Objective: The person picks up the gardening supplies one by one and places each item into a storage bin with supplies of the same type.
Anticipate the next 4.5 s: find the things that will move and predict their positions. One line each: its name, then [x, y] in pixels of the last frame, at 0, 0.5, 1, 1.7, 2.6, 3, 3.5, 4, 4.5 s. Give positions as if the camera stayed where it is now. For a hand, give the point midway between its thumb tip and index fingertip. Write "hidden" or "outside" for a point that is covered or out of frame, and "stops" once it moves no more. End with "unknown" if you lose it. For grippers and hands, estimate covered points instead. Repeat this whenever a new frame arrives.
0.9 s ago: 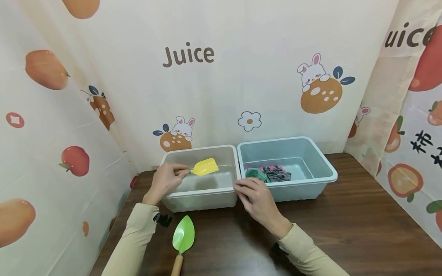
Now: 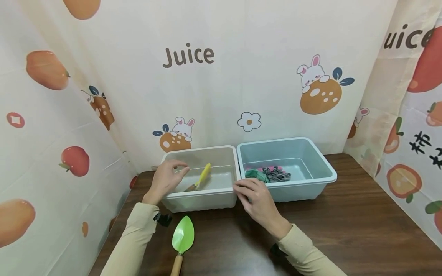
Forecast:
left hand: [187, 168] [184, 172] [182, 181] [177, 195] [173, 222] [180, 236] [188, 255] [183, 262] [178, 259]

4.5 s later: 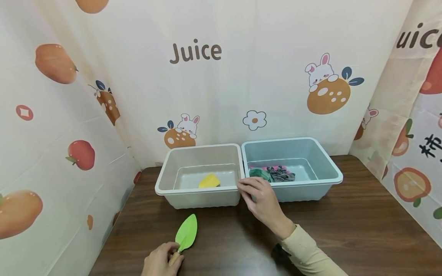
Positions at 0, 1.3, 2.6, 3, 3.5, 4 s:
green trowel with wooden handle: [183, 241] [186, 237] [182, 221] [182, 215] [181, 203] [182, 189]
left hand: [181, 255] [181, 248] [175, 232] [173, 226] [171, 213] [173, 199]

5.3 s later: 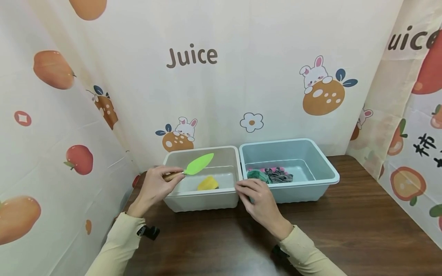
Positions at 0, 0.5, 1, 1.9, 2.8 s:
green trowel with wooden handle: [191, 169] [193, 169] [197, 169] [203, 171] [202, 184]
left hand: [183, 175] [184, 174] [189, 174] [195, 175] [192, 173]

